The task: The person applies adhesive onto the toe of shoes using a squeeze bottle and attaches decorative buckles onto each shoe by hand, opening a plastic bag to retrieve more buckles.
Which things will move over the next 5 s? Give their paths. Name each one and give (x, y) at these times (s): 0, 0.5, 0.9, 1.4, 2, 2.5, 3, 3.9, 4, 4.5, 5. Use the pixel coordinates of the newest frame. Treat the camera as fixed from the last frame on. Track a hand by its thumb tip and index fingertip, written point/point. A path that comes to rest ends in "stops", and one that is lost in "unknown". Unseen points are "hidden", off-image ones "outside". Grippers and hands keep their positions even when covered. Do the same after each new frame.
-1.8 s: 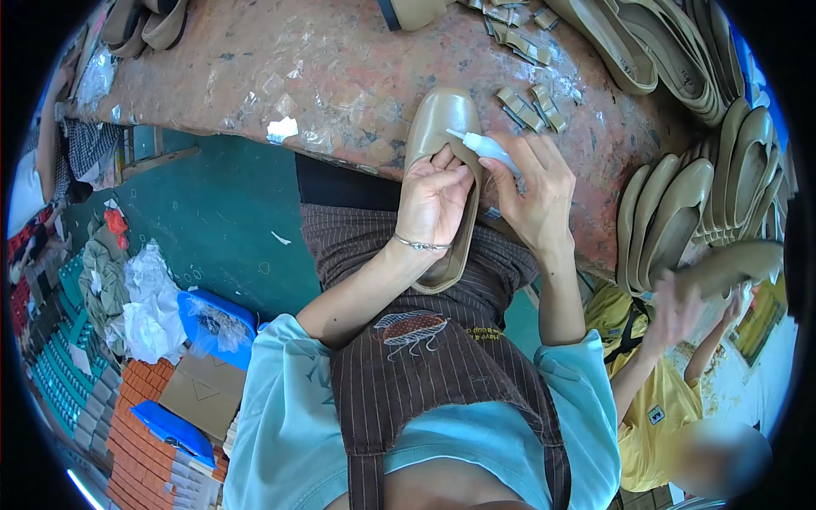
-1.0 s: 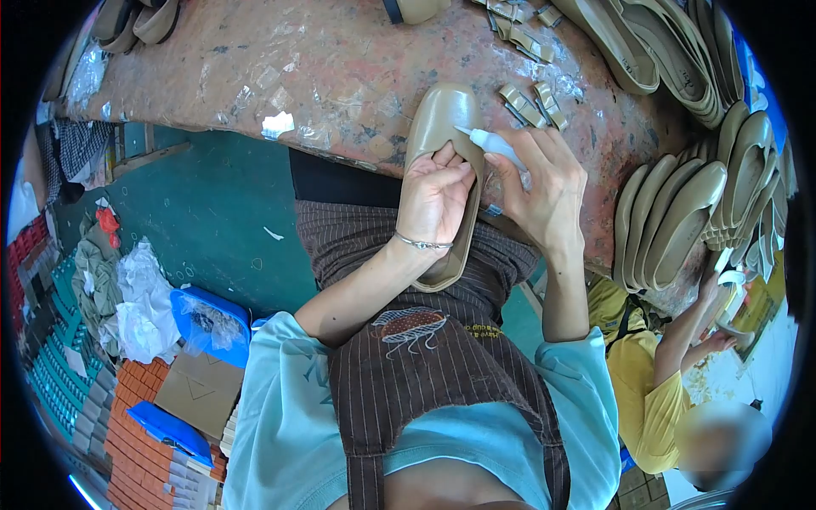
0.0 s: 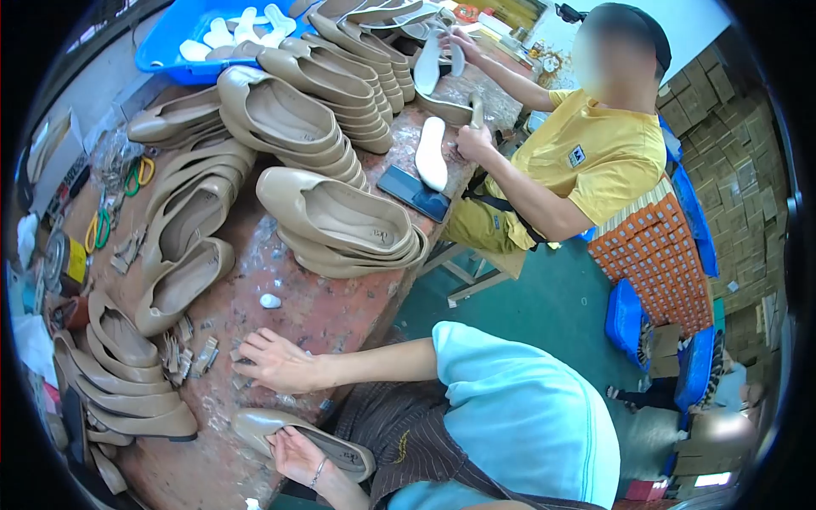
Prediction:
beige flat shoe: (300, 440) (290, 436) (282, 443) (288, 450) (284, 452) (223, 504) hidden hidden hidden hidden hidden
beige flat shoe: (334, 210) (334, 210) (334, 210) (334, 210) (334, 210) (334, 210) (334, 210) (225, 273) (201, 411) (187, 479) (243, 472)
beige flat shoe: (342, 242) (342, 242) (342, 242) (342, 242) (342, 242) (342, 242) (342, 242) (231, 313) (198, 437) outside (211, 500)
beige flat shoe: (344, 258) (344, 258) (344, 258) (344, 258) (344, 258) (344, 258) (344, 258) (220, 366) (188, 449) outside outside
beige flat shoe: (342, 270) (342, 270) (342, 270) (342, 270) (342, 270) (342, 270) (342, 270) (210, 381) (176, 464) outside hidden
beige rhinestone bow buckle: (251, 375) (256, 378) (260, 381) (269, 428) (270, 428) outside hidden hidden hidden hidden hidden
left hand: (274, 438)/(261, 425) (281, 440)/(271, 438) (287, 443)/(275, 445) (286, 443)/(270, 431) (270, 442)/(264, 431) outside unknown
right hand: (257, 383)/(241, 369) (276, 379)/(260, 368) (263, 393)/(256, 386) (263, 430)/(256, 427) (266, 427)/(259, 422) (284, 388)/(276, 382) (377, 256)/(396, 215) (291, 383)/(312, 358) (286, 465)/(266, 464) (293, 347)/(288, 334) (271, 309)/(268, 289)

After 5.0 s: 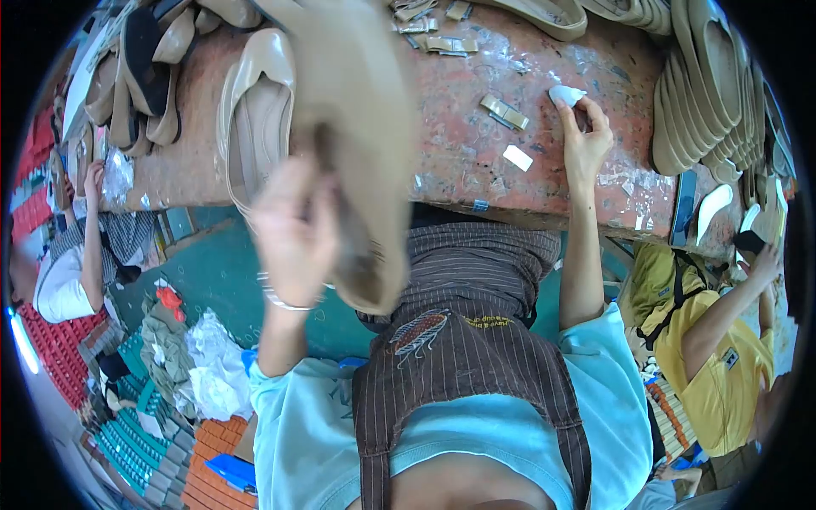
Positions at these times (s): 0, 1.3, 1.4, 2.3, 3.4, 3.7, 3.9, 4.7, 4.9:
white glue squeeze bottle: (566, 96) (478, 165) (477, 165) (536, 125) (549, 95) stops
beige flat shoe: (357, 159) (431, 190) (432, 189) (432, 188) (433, 190) (430, 191) (432, 192) (423, 206) (346, 174)
beige rhinestone bow buckle: (505, 112) (505, 112) (505, 112) (505, 112) (465, 150) (451, 154) (449, 154) (440, 168) (344, 174)
left hand: (318, 177)/(317, 173) (455, 195)/(442, 152) (454, 194)/(442, 151) (452, 196)/(441, 155) (447, 185)/(441, 165) (446, 182)/(445, 156) (447, 184)/(445, 156) (424, 163)/(432, 155) (300, 205)/(298, 174)
right hand: (559, 105)/(575, 93) (481, 173)/(485, 159) (480, 173)/(485, 159) (532, 138)/(537, 125) (472, 150)/(467, 143) (458, 153)/(451, 144) (458, 150)/(452, 142) (456, 171)/(466, 143) (511, 151)/(512, 128)

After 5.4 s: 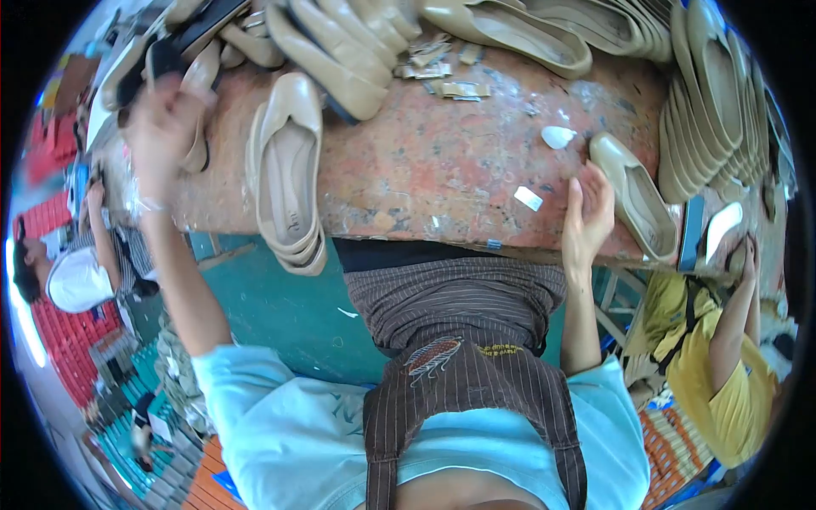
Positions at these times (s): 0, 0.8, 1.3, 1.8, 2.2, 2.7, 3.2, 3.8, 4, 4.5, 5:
white glue squeeze bottle: (557, 136) (537, 204) (492, 202) (487, 202) (488, 202) (490, 202) (552, 136) stops
beige flat shoe: (291, 163) (291, 163) (450, 225) stops
beige rhinestone bow buckle: (459, 89) (459, 89) (459, 89) (459, 89) (459, 89) (459, 89) (459, 89) (452, 87) (475, 110) (462, 191) (463, 191)
left hand: (191, 102)/(178, 89) (422, 256)/(402, 218) (463, 223)/(459, 197) (467, 224)/(460, 190) (468, 224)/(461, 192) (467, 223)/(458, 191) (462, 223)/(456, 205) (460, 223)/(454, 210) (458, 225)/(452, 213) (457, 214)/(458, 202) (453, 207)/(458, 198)
right hand: (578, 180)/(590, 165) (530, 212)/(534, 195) (492, 213)/(495, 195) (488, 209)/(492, 196) (491, 210)/(493, 197) (492, 211)/(495, 199) (545, 142)/(558, 133) (467, 92)/(464, 76) (479, 130)/(481, 124) (467, 191)/(466, 182) (467, 189)/(470, 182)

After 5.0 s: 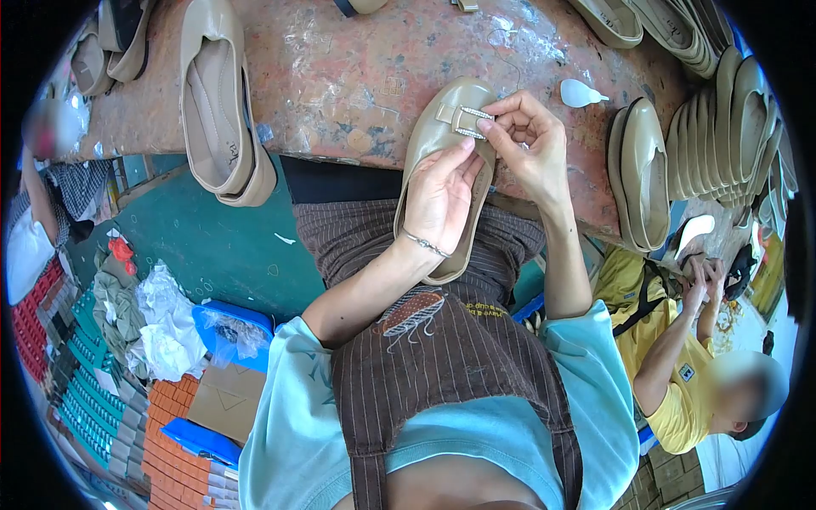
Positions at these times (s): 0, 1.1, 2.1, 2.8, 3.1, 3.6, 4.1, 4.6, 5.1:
white glue squeeze bottle: (579, 93) (579, 93) (549, 167) (519, 160) (515, 156) (510, 153) (512, 154) (584, 123) (578, 91)
beige flat shoe: (214, 97) (214, 97) (214, 97) (449, 170) stops
right hand: (482, 122)/(488, 115) (531, 177)/(534, 173) (536, 172)/(545, 156) (510, 171)/(524, 152) (509, 166)/(522, 150) (506, 163)/(520, 151) (509, 164)/(523, 153) (578, 126)/(587, 114) (555, 124)/(580, 108)

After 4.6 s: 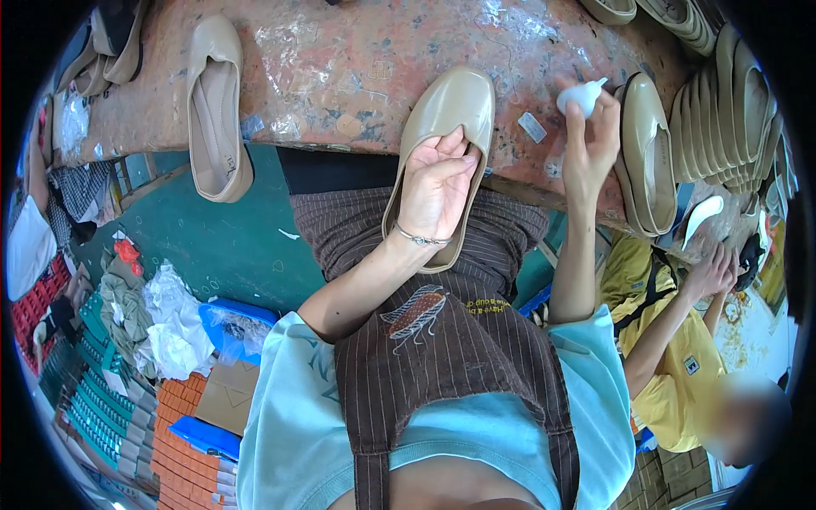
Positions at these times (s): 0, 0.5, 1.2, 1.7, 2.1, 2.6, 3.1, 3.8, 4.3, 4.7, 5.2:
white glue squeeze bottle: (579, 98) (572, 67) (572, 67) (572, 67) (572, 67) (572, 67) (572, 67) (568, 64) (514, 118) (491, 115) (486, 111)
beige flat shoe: (218, 111) (218, 111) (218, 111) (218, 111) (218, 111) (218, 111) (216, 108) (435, 162) (431, 139) stops
beige rhinestone bow buckle: hidden hidden (490, 105) (467, 111) (456, 114) hidden hidden hidden hidden hidden hidden
left hand: (467, 161)/(459, 121) (462, 155)/(454, 136) (461, 150)/(457, 131) (458, 142)/(463, 119) (460, 117)/(463, 105) unknown
right hand: (572, 101)/(582, 89) (547, 98)/(572, 80) (514, 102)/(508, 97) (484, 110)/(485, 106) (486, 120)/(493, 117) (537, 136)/(526, 146) (580, 117)/(606, 103) (560, 72)/(577, 64) (510, 131)/(518, 110) (491, 124)/(498, 107) (488, 121)/(495, 107)

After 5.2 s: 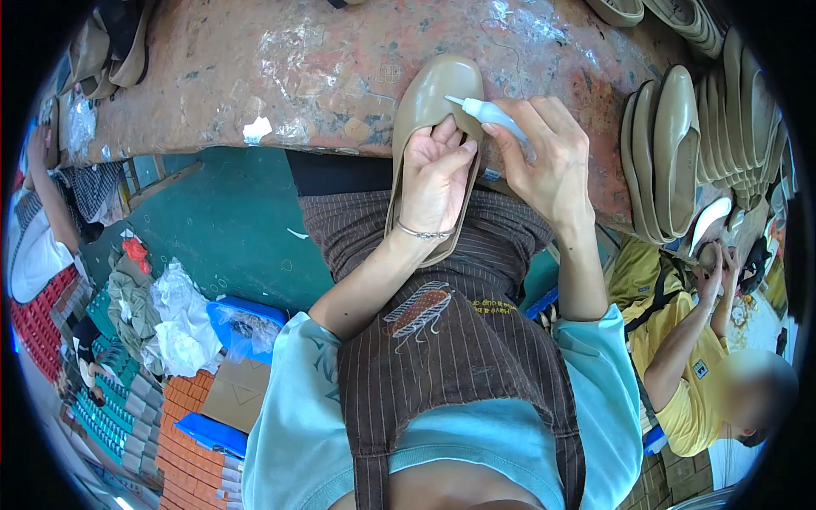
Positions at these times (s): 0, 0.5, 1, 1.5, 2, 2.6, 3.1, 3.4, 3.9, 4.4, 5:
white glue squeeze bottle: (495, 116) (513, 119) (552, 50) stops
beige flat shoe: (436, 143) (436, 143) (439, 142) (439, 144) (435, 143) (438, 145) (445, 142) (92, 95) hidden hidden hidden
stack of beige shoes: (663, 156) (663, 156) (663, 156) (663, 156) (663, 156) (663, 156) (663, 156) (663, 156) (671, 149) (671, 151) (181, 22)
beige rhinestone bow buckle: outside outside outside outside (603, 59) (458, 101) (450, 124) hidden hidden hidden hidden
left hand: (473, 145)/(458, 95) (472, 145)/(458, 97) (464, 144)/(457, 109) (458, 141)/(447, 105) (459, 141)/(452, 114) (453, 133)/(457, 109) (436, 123)/(449, 113) unknown
right hand: (497, 127)/(504, 112) (516, 127)/(524, 115) (563, 65)/(568, 45) outside (610, 69)/(607, 53) (469, 102)/(478, 94) (495, 146)/(516, 127) (680, 231)/(706, 233) (663, 234)/(706, 248) (647, 222)/(689, 242) (653, 131)/(716, 96)

